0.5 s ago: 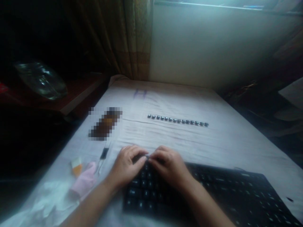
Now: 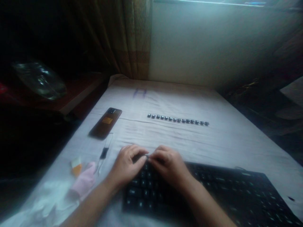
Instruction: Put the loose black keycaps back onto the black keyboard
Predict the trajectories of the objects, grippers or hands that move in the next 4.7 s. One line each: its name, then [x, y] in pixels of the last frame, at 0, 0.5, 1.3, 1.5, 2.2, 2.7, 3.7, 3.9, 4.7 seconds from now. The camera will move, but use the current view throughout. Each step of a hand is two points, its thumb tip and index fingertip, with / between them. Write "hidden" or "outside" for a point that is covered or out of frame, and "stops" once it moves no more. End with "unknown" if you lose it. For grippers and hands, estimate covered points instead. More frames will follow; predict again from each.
left hand: [143, 157]/[148, 155] [143, 157]/[148, 155] [143, 158]/[147, 154] [142, 157]/[147, 154] [138, 157]/[145, 151] [137, 164]/[146, 153] [150, 171]/[149, 150] [161, 192]/[159, 163] [158, 187]/[160, 166]
right hand: [151, 159]/[150, 162] [150, 159]/[148, 162] [155, 156]/[154, 158] [155, 155]/[155, 157] [171, 139]/[172, 144] [170, 139]/[173, 145] [177, 133]/[178, 134] [177, 133]/[179, 134] [179, 135]/[178, 136]

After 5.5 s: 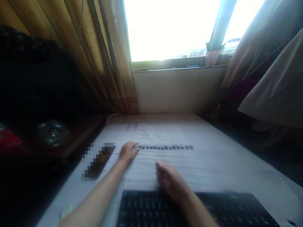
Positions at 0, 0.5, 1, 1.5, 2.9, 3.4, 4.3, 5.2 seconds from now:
small black keycap: [139, 149] [138, 150] [137, 183] [139, 187] [140, 194] [140, 194] [143, 194] hidden
right hand: [158, 164]/[158, 166] [156, 164]/[158, 166] [143, 183]/[144, 180] [142, 190]/[140, 189] [147, 197]/[147, 200] [147, 197]/[146, 198] [147, 197]/[145, 199] [150, 176]/[153, 180]

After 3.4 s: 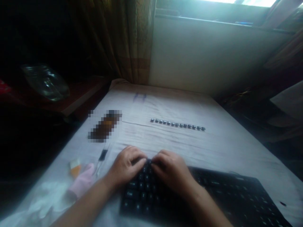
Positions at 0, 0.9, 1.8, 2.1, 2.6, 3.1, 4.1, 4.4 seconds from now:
small black keycap: [152, 120] [152, 120] [152, 120] [152, 120] [152, 120] [152, 120] [157, 143] [160, 160]
left hand: [144, 159]/[146, 161] [147, 162]/[146, 161] [146, 157]/[146, 160] [144, 151]/[145, 155] [141, 146]/[143, 153] [141, 146]/[143, 153] [142, 148]/[144, 154] [143, 151]/[144, 154]
right hand: [155, 165]/[153, 165] [154, 164]/[152, 165] [163, 149]/[162, 152] [162, 149]/[162, 152] [157, 153]/[155, 155] [157, 121]/[155, 118] [160, 146]/[158, 146] [164, 163]/[161, 163]

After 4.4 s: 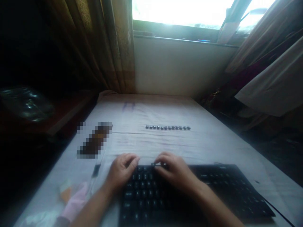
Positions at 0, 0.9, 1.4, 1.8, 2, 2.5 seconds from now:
left hand: [137, 159]/[139, 162] [146, 178]/[151, 169] [149, 180]/[151, 171] [148, 179]/[151, 172] [148, 177]/[151, 170] [142, 168]/[147, 166]
right hand: [158, 167]/[155, 167] [154, 170]/[152, 170] [154, 169]/[152, 171] [153, 169]/[151, 173] [154, 168]/[152, 171] [158, 164]/[155, 167]

